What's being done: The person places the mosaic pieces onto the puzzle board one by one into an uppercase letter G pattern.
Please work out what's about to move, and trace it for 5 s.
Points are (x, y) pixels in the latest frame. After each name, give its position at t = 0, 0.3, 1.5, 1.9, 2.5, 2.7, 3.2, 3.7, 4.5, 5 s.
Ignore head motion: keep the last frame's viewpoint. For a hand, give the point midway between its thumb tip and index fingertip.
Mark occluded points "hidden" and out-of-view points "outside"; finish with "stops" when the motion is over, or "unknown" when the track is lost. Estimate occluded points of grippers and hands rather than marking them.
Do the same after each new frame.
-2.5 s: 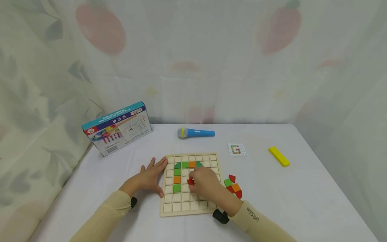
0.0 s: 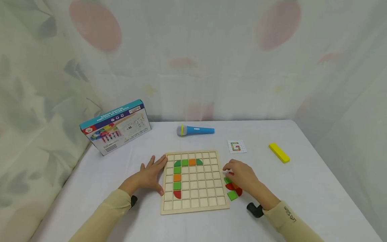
green square tile: (227, 180) (227, 180) (223, 173) (197, 182) (187, 193) stops
right hand: (220, 176) (223, 180) (218, 176) (194, 185) (183, 194) (182, 196) (181, 197) (208, 184) (230, 185) (233, 182)

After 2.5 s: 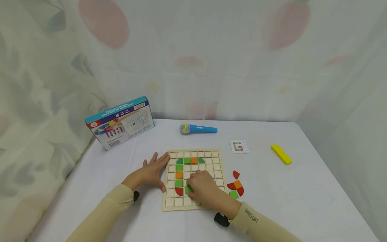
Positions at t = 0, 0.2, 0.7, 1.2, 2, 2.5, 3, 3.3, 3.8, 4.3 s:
orange square tile: (238, 184) (238, 184) (238, 184) (238, 184) (238, 183) (239, 181) (232, 178) (212, 184) (198, 191) (196, 191)
right hand: (185, 192) (184, 193) (182, 194) (210, 183) (232, 185) (235, 182) (227, 180) (208, 186) (195, 194) (194, 193)

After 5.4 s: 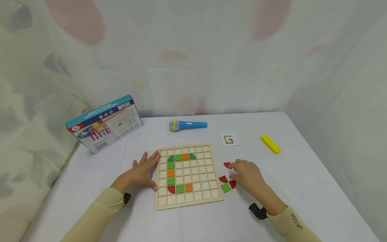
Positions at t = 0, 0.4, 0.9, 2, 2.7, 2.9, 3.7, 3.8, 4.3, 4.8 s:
red quarter-circle tile: (233, 184) (233, 184) (230, 180) (196, 186) stops
green square tile: (226, 188) (226, 188) (226, 188) (226, 188) (226, 188) (225, 187) (220, 181) (215, 178) (199, 177) (196, 178)
right hand: (225, 176) (228, 187) (225, 183) (191, 188) (213, 181) (219, 188) (215, 183) (210, 181) (192, 179) (189, 180)

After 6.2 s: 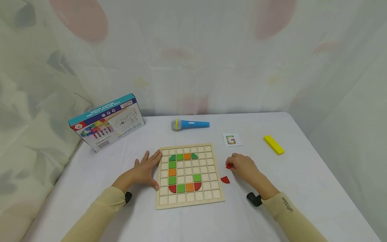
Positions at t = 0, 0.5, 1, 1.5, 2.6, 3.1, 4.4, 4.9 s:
red quarter-circle tile: (229, 166) (230, 167) (228, 167) (230, 167) (196, 168) stops
right hand: (225, 169) (226, 170) (221, 170) (226, 169) (189, 171) (188, 169) (221, 178) (218, 174)

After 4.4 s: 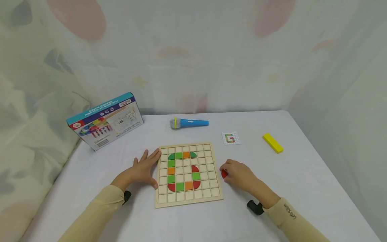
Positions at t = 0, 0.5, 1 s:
red quarter-circle tile: (224, 174) (222, 171) (190, 168)
right hand: (219, 177) (216, 173) (185, 170)

